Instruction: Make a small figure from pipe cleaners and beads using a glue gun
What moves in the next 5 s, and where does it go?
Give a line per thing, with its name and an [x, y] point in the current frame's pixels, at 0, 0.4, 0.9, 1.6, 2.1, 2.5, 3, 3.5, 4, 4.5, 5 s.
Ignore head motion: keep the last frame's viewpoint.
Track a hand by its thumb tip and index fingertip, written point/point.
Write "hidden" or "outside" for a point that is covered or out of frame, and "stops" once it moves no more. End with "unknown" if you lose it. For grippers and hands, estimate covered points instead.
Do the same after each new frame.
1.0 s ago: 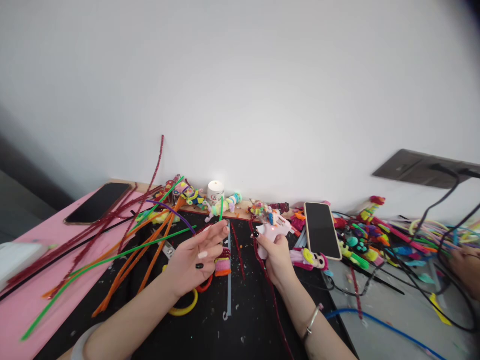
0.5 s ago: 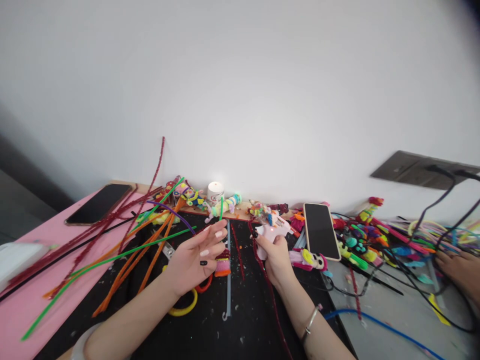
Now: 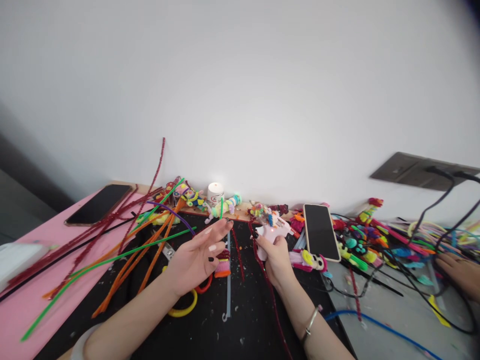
white and multicolored craft figure: [272, 230] [272, 231] [272, 231] [272, 231] [272, 231] [272, 231] [256, 235] [253, 237] [253, 238] [263, 230] [254, 237]
long dark red pipe cleaner: [271, 289] [270, 290] [271, 290] [271, 290] [272, 290] [271, 290] [257, 292] [255, 293] [254, 293] [244, 294] [236, 293]
left hand: [215, 231]/[220, 220] [224, 241]/[214, 232] [218, 231]/[216, 221] [215, 226]/[217, 218] [215, 227]/[216, 220] [222, 228]/[223, 226] [224, 240]/[230, 242] [226, 242]/[230, 248] [227, 241]/[230, 250] [220, 232]/[222, 239] [217, 227]/[217, 234]
right hand: [253, 233]/[258, 228] [252, 233]/[260, 230] [253, 233]/[260, 228] [253, 232]/[259, 228] [253, 232]/[259, 228] [253, 233]/[258, 228] [239, 247]/[240, 235] [237, 251]/[237, 237] [236, 252]/[237, 238] [247, 238]/[251, 242] [242, 244]/[244, 243]

